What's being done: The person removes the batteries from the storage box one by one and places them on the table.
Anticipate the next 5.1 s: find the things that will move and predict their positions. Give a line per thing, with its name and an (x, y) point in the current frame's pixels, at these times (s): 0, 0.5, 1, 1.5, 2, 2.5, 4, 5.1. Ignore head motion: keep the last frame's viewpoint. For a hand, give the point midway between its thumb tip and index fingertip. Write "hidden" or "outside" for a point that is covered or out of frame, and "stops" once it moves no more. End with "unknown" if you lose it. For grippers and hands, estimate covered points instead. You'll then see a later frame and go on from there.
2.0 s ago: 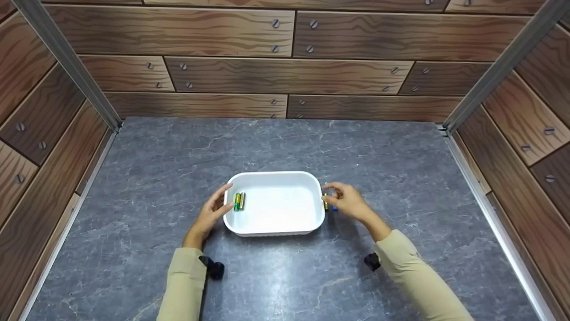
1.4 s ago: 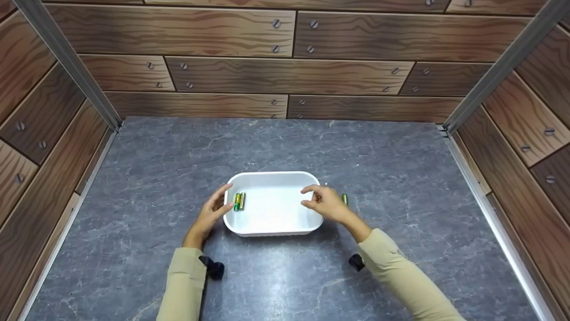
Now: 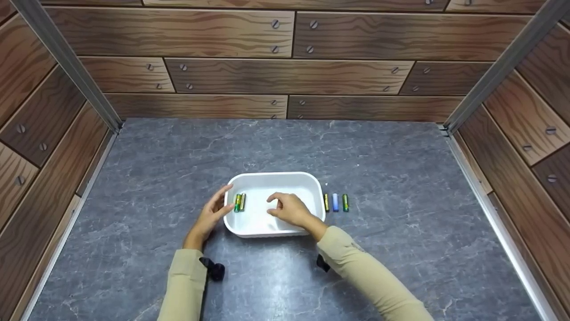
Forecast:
gold and black battery: (243, 202) (243, 202) (243, 202) (243, 202) (244, 202) (244, 202) (251, 201) (271, 196)
right hand: (276, 209) (267, 208) (259, 206) (254, 205) (252, 206) (253, 206) (259, 205) (279, 200)

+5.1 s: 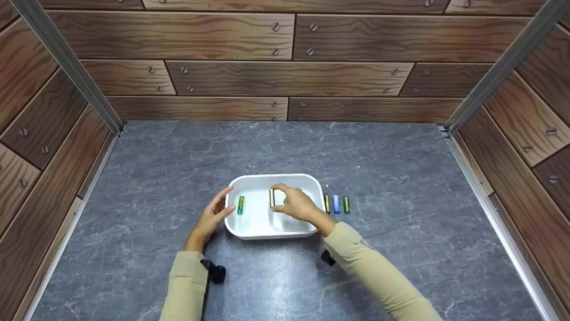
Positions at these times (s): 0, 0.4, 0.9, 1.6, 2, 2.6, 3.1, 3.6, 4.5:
gold and black battery: (272, 198) (280, 195) (288, 195) (304, 196) (316, 196) (329, 196) (339, 197) (347, 200) (354, 204)
right hand: (280, 202) (287, 199) (295, 198) (312, 201) (323, 201) (334, 200) (345, 202) (353, 204) (361, 207)

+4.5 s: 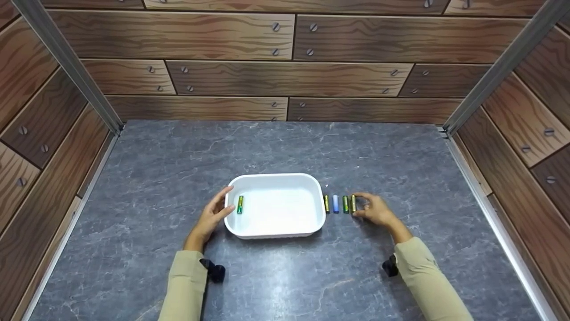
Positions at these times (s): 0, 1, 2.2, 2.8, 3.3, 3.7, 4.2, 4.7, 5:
right hand: (360, 207) (361, 205) (318, 202) (294, 208) (279, 210) (271, 213) (260, 213) (252, 210) (249, 208)

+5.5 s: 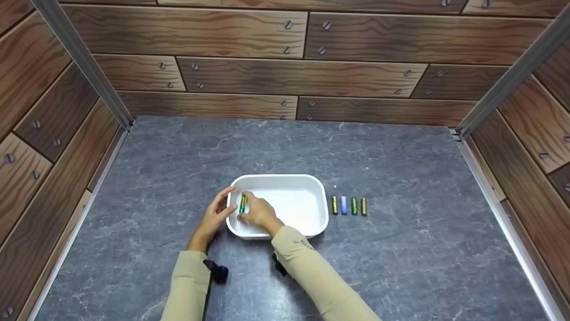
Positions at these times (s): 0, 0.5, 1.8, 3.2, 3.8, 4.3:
green and yellow battery: (243, 204) (244, 206) (246, 205) (271, 200) (285, 198) (301, 194)
right hand: (251, 207) (253, 210) (254, 207) (277, 204) (291, 202) (307, 199)

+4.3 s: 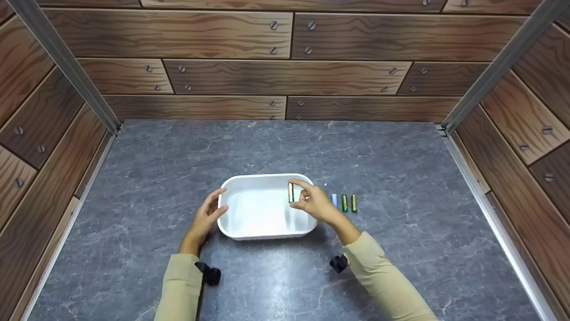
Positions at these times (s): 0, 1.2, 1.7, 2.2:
green and yellow battery: (291, 193) (316, 192) (322, 193) (322, 197)
right hand: (298, 197) (322, 196) (327, 197) (328, 201)

